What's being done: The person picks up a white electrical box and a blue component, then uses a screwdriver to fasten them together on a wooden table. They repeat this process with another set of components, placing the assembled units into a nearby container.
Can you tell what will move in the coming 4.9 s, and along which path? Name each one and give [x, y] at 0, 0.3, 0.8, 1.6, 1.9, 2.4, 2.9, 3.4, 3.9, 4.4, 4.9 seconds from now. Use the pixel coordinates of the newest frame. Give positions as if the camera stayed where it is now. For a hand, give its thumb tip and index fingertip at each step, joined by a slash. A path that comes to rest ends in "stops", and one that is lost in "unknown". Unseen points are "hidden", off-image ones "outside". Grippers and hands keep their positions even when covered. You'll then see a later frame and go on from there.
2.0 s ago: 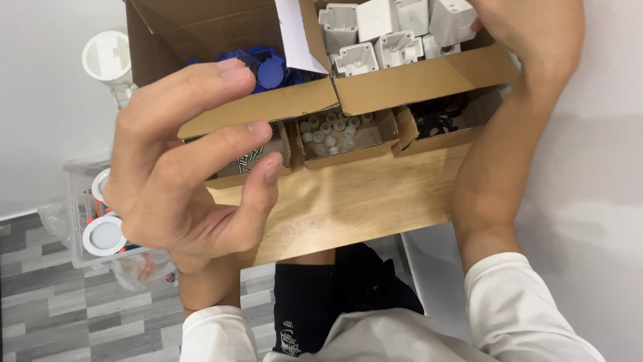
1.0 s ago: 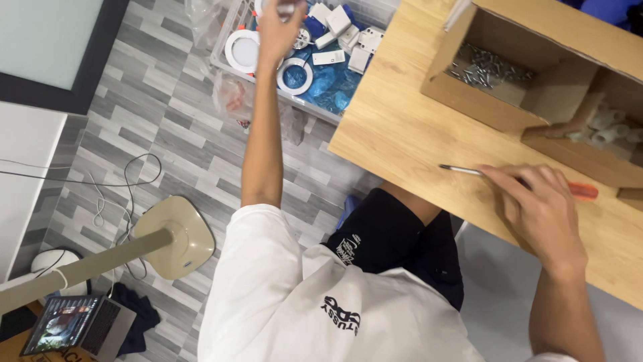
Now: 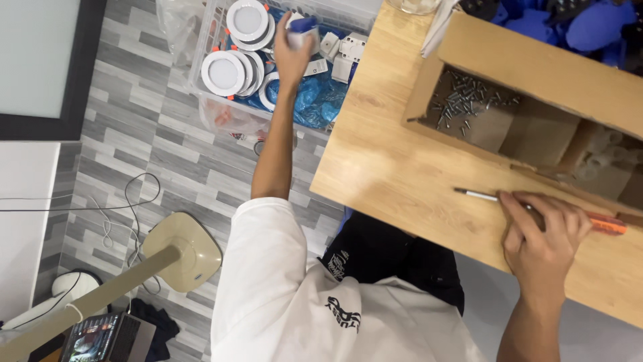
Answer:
white electrical box with blue cover: [302, 33] [300, 108] [367, 210] [363, 221] [363, 218] [365, 217] [366, 214] [366, 216] [369, 222] [368, 218] [369, 216]
white plastic threaded fitting: hidden [326, 97] [378, 206] [371, 217] [371, 215] [374, 214] [375, 212] [375, 214] stops
left hand: [309, 37]/[290, 11] [304, 123]/[287, 87] [373, 232]/[368, 198] [380, 224]/[382, 212] [382, 234]/[379, 206] [376, 228]/[369, 215] [377, 225]/[368, 215] [384, 227]/[382, 200] [383, 225]/[394, 216] [384, 229]/[396, 223] [394, 231]/[392, 215]
right hand: [522, 200]/[501, 198] [511, 194]/[501, 191] [394, 230]/[401, 190] [371, 231]/[372, 197] [370, 230]/[373, 194] stops

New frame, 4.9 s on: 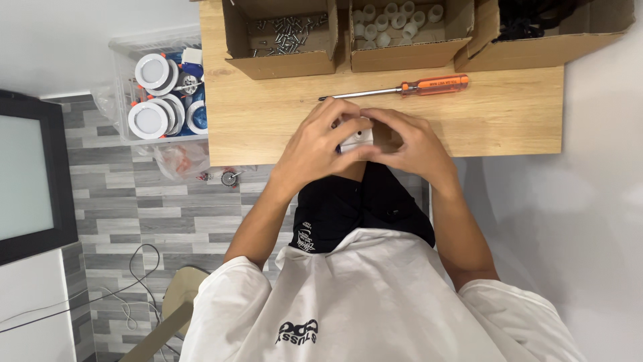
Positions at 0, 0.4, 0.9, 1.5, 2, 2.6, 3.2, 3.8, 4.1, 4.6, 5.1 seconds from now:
orange-handled screwdriver: [395, 89] [395, 89] [395, 89] [395, 89] [395, 89] [434, 100] [443, 146] [440, 148] [442, 148] [439, 152] [438, 143]
white electrical box with blue cover: [354, 136] [354, 140] [352, 136] [351, 135] [353, 142] [332, 126] [337, 125] stops
white plastic threaded fitting: [360, 133] [363, 117] [368, 95] [388, 37] hidden hidden hidden hidden hidden hidden hidden
left hand: [377, 147]/[375, 128] [368, 140]/[372, 133] [370, 108]/[375, 110] [383, 36]/[384, 42] [357, 149]/[361, 153] [341, 147]/[348, 114] [361, 142]/[346, 111] stops
right hand: [358, 156]/[363, 112] [357, 155]/[362, 111] [359, 154]/[364, 112] [359, 157]/[362, 113] [428, 99]/[438, 79] [483, 113]/[489, 101] [506, 148]/[503, 144] [499, 146]/[498, 145] [504, 145]/[499, 144] [486, 145]/[481, 150] [484, 155]/[478, 144]

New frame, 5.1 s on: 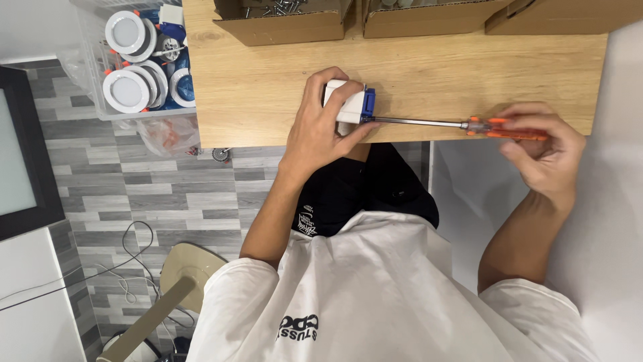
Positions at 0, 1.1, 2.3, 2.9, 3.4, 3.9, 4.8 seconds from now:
left hand: [379, 122]/[360, 86] [379, 123]/[360, 85] [362, 123]/[360, 87] stops
right hand: [513, 140]/[505, 126] [501, 138]/[516, 123] [499, 137]/[506, 119] [501, 138]/[507, 120] [496, 146]/[513, 132] [500, 142]/[514, 132] [514, 123]/[509, 122]

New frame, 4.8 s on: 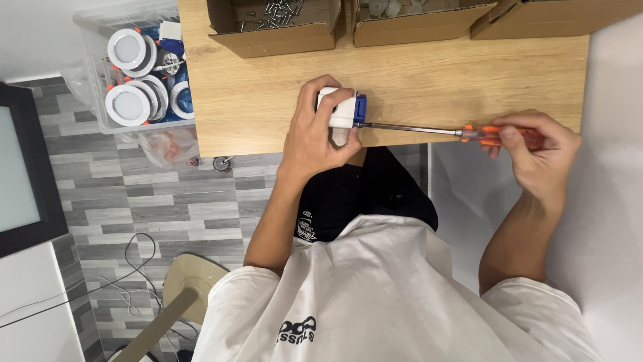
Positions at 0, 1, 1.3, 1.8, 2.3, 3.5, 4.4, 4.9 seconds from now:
orange-handled screwdriver: [456, 133] [466, 135] [474, 134] [477, 118] [478, 118] [461, 134] [454, 138] [452, 142]
white electrical box with blue cover: [342, 108] [344, 107] [346, 112] [346, 112] [342, 115] [347, 121] stops
left hand: [355, 127]/[350, 92] [372, 129]/[361, 110] [354, 115]/[357, 113] [322, 57]/[309, 35] [365, 131]/[350, 94] [373, 140]/[366, 112] stops
right hand: [503, 124]/[498, 124] [513, 141]/[517, 131] [526, 144]/[528, 130] [522, 141]/[532, 121] [538, 136]/[538, 124] [520, 137]/[518, 128] [497, 153]/[494, 132] [502, 136]/[490, 129]

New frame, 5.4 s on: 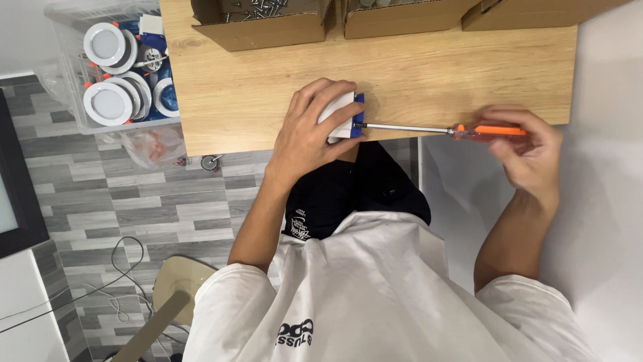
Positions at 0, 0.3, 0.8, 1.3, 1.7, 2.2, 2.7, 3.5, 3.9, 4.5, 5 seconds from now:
left hand: [366, 131]/[359, 106] [367, 132]/[360, 107] [367, 131]/[360, 106] [367, 132]/[360, 106] [367, 133]/[360, 106] [369, 137]/[360, 106] [352, 130]/[359, 108] [351, 128]/[358, 108] [351, 129]/[358, 107] [354, 127]/[357, 107] [355, 124]/[357, 106]
right hand: [491, 138]/[486, 118] [487, 135]/[489, 125] [495, 122]/[486, 124] [497, 123]/[486, 120] [488, 138]/[499, 121] [489, 139]/[499, 126] [489, 137]/[498, 126] [490, 137]/[493, 121] [490, 139]/[500, 127] [495, 134]/[503, 126] [501, 126]/[492, 124]

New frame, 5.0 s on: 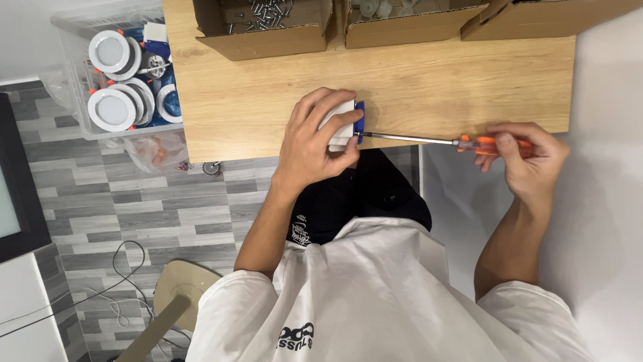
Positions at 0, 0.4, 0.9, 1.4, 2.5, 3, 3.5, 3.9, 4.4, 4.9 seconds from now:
orange-handled screwdriver: [449, 143] [453, 138] [459, 142] [454, 142] [459, 135] [470, 133] [465, 132] [457, 139] [454, 144] [452, 149]
left hand: [356, 132]/[359, 114] [354, 132]/[358, 116] [363, 131]/[358, 121] [351, 133]/[353, 132] [363, 126]/[346, 88] [367, 150]/[347, 104] [367, 142]/[347, 113] [368, 146]/[345, 126] [364, 141]/[344, 126] [365, 142]/[345, 129]
right hand: [502, 134]/[492, 131] [492, 148]/[505, 138] [497, 154]/[508, 152] [493, 157]/[501, 151] [496, 157]/[509, 144] [523, 143]/[525, 134] [524, 140]/[524, 133] [514, 145]/[518, 138] [509, 152]/[513, 142] [504, 146]/[498, 154]

